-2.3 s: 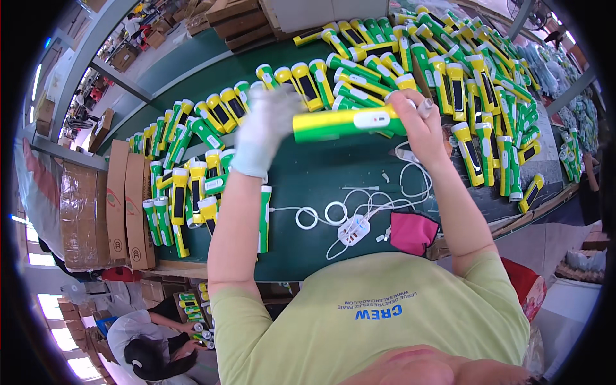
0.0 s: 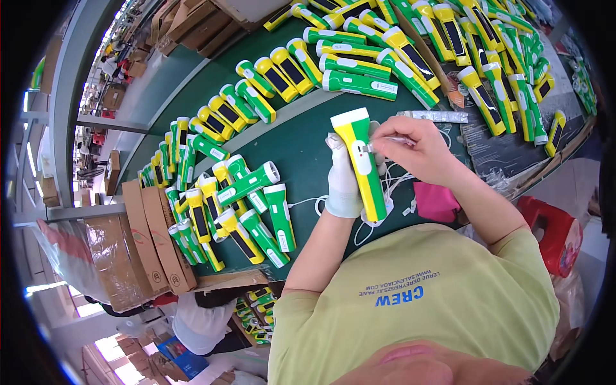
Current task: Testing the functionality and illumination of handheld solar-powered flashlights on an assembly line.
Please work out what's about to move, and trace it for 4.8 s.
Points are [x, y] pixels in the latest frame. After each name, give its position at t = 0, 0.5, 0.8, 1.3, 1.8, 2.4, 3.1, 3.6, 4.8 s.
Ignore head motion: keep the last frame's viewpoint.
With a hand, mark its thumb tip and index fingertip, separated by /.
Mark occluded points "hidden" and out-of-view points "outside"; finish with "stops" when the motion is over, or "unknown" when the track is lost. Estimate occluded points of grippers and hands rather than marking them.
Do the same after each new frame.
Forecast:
green and yellow solar flashlight: [361, 162] [358, 168] [362, 170] [362, 167] [364, 118] [355, 105] [506, 20] [528, 62] hidden
green and yellow solar flashlight: [359, 86] [359, 86] [359, 86] [359, 86] [359, 86] [359, 86] [359, 86] [358, 92] [330, 141]
white charging cable with plug: [385, 144] [393, 151] [400, 148] [399, 154] [426, 81] [396, 118] [513, 62] [537, 89] [403, 121]
left hand: [325, 134]/[369, 125] [361, 162]/[360, 137] [355, 153]/[367, 140] [345, 143]/[360, 135] [310, 117]/[320, 107] [370, 125]/[349, 89] [389, 134]/[381, 108] [354, 101]/[363, 83] [315, 116]/[336, 112]
right hand: [381, 144]/[377, 139] [389, 149]/[387, 148] [393, 153]/[392, 151] [406, 148]/[405, 138] [394, 96]/[392, 92] [388, 121]/[387, 78] [499, 63]/[500, 63] [538, 83]/[540, 80] [411, 121]/[402, 113]

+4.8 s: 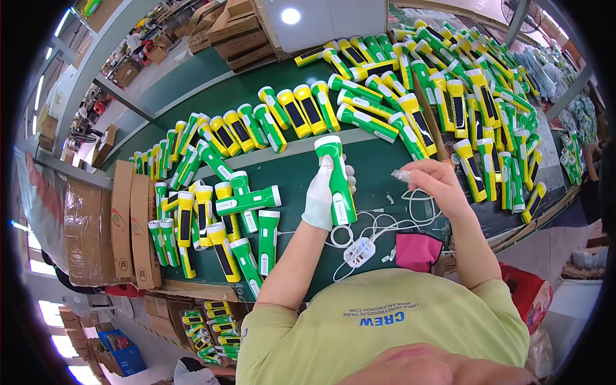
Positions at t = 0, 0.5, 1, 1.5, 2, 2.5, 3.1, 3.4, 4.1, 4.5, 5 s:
green and yellow solar flashlight: [336, 180] [356, 180] [350, 181] [363, 202] [360, 214] [508, 106] [533, 138] hidden hidden hidden hidden
green and yellow solar flashlight: [270, 128] [270, 128] [270, 128] [270, 128] [270, 128] [270, 128] [259, 126] [342, 169] [334, 180] [351, 186] [344, 171]
white charging cable with plug: [402, 175] [378, 190] [369, 233] [388, 187] [408, 158] [503, 147] [532, 155] [460, 165] [401, 173] [372, 197] [355, 250]
left hand: [326, 155]/[344, 156] [359, 168]/[359, 162] [348, 163]/[359, 159] [348, 177]/[371, 175] [323, 198]/[384, 183] [372, 177]/[354, 147] [246, 137]/[253, 130] [300, 168]/[322, 163] [323, 154]/[342, 161] [351, 169]/[354, 171] [331, 143]/[346, 147]
right hand: [409, 176]/[403, 169] [376, 205]/[372, 200] [374, 232]/[365, 227] [388, 189]/[384, 185] [411, 161]/[408, 158] [491, 140]/[497, 128] [526, 151]/[531, 146] [444, 167]/[443, 150] [409, 171]/[401, 168] [376, 207]/[366, 199] [365, 253]/[356, 251]

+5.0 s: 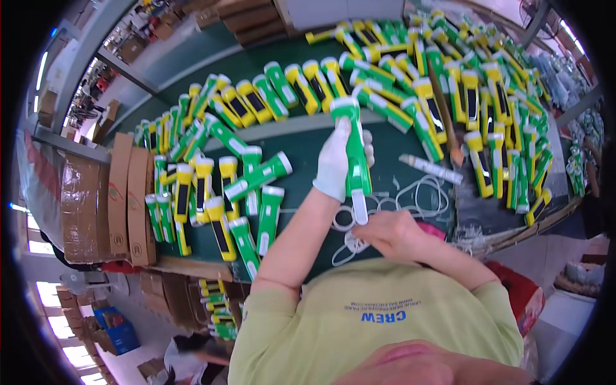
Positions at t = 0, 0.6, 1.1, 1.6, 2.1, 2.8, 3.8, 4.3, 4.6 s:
green and yellow solar flashlight: [353, 149] [370, 166] [363, 199] [356, 203] [355, 219] [359, 179] [525, 167] hidden hidden
green and yellow solar flashlight: [383, 108] [383, 108] [383, 108] [383, 108] [383, 108] [383, 108] [379, 114] [367, 182] [387, 176]
white charging cable with plug: [358, 234] [368, 205] [387, 189] [382, 192] [421, 221] [427, 153] [498, 187] [421, 154] [418, 150]
left hand: [341, 119]/[357, 125] [369, 152]/[376, 151] [350, 167]/[379, 169] [345, 186]/[367, 177] [379, 232]/[377, 212] [357, 150]/[375, 156] [374, 116]/[385, 106] [372, 200]/[362, 165] [377, 192]/[374, 163]
right hand: [368, 238]/[359, 235] [376, 202]/[367, 199] [397, 189]/[390, 185] [389, 193]/[385, 189] [405, 219]/[428, 206] [408, 158]/[398, 145] [493, 182]/[501, 178] [418, 153]/[401, 147] [404, 160]/[405, 148]

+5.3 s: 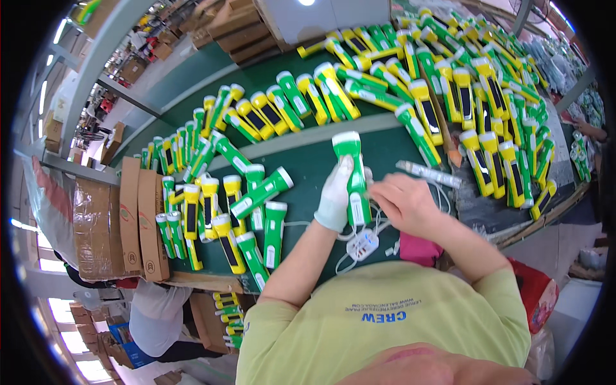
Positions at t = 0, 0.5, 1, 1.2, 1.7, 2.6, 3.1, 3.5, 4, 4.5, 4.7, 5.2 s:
green and yellow solar flashlight: [353, 179] [354, 175] [363, 188] [367, 198] [357, 207] [347, 179] [370, 185] [522, 107] [541, 127] hidden hidden hidden
green and yellow solar flashlight: [418, 135] [418, 135] [418, 135] [418, 135] [418, 135] [418, 135] [418, 135] [418, 135] [418, 139] [399, 188] [382, 198] [377, 193]
white charging cable with plug: [379, 193] [377, 233] [385, 191] [385, 181] [389, 199] [380, 209] [406, 204] [503, 142] [537, 156] [452, 159] [449, 162] [414, 176]
left hand: [346, 158]/[360, 158] [362, 157]/[365, 150] [346, 163]/[376, 161] [345, 166]/[380, 172] [361, 193]/[368, 188] [362, 164]/[356, 154] [402, 201]/[386, 167] [394, 193]/[377, 154] [425, 166]/[439, 156] [376, 214]/[351, 182] [363, 223]/[336, 194] [385, 204]/[385, 171]
right hand: [381, 196]/[376, 191] [377, 245]/[369, 242] [394, 186]/[386, 188] [393, 179]/[388, 177] [397, 197]/[396, 190] [366, 220]/[375, 204] [365, 219]/[370, 190] [490, 133]/[494, 120] [535, 142]/[546, 138] [456, 163]/[431, 159] [437, 176]/[411, 158] [392, 180]/[397, 168]

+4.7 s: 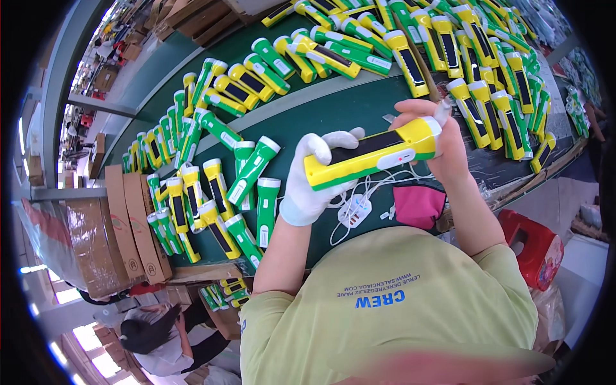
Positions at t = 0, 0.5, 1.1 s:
green and yellow solar flashlight: [373, 155] [368, 153] [349, 147]
white charging cable with plug: [444, 110] [406, 128] [378, 160]
left hand: [356, 185]/[322, 158] [378, 163]/[373, 127] [338, 124]/[353, 127]
right hand: [432, 125]/[400, 109] [382, 135]/[386, 122] [384, 160]/[378, 154]

